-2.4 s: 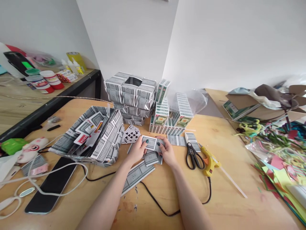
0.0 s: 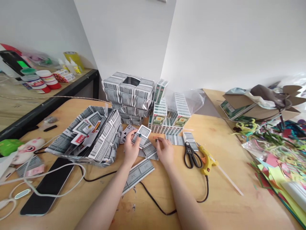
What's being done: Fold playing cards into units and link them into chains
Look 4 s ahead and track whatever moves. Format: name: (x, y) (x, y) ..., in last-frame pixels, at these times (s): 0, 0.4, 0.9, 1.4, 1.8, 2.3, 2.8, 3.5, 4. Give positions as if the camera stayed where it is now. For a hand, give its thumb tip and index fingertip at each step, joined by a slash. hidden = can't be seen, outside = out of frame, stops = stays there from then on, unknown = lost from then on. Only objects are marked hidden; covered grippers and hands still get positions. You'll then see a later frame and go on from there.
patterned playing card: (142, 135) (137, 134) (134, 136) (154, 160) (140, 135) (134, 132) (135, 132) (137, 134) (151, 144)
folded playing card unit: (150, 151) (152, 141) (157, 138) (154, 139) (154, 143) (154, 143) (154, 143) (154, 143) hidden
folded playing card unit: (154, 156) (154, 156) (154, 156) (151, 155) (149, 155) (154, 173) stops
left hand: (140, 137)/(138, 132) (135, 136)/(131, 132) (131, 136)/(128, 132) (151, 152)/(155, 152) (134, 136)/(135, 131) (139, 138)/(142, 137) (137, 140)/(136, 133) (135, 138)/(136, 134) (146, 143)/(145, 146)
right hand: (157, 143)/(156, 139) (151, 147)/(155, 138) (156, 143)/(164, 134) (161, 142)/(165, 135) (142, 158)/(143, 147) (162, 142)/(158, 138) (160, 144)/(156, 141) (160, 144)/(155, 142) (157, 141)/(156, 140)

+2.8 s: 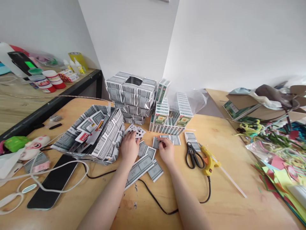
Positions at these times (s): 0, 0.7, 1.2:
patterned playing card: (137, 132) (139, 134) (153, 143)
left hand: (139, 139)/(138, 132) (137, 137)/(138, 133) (148, 142)/(147, 146)

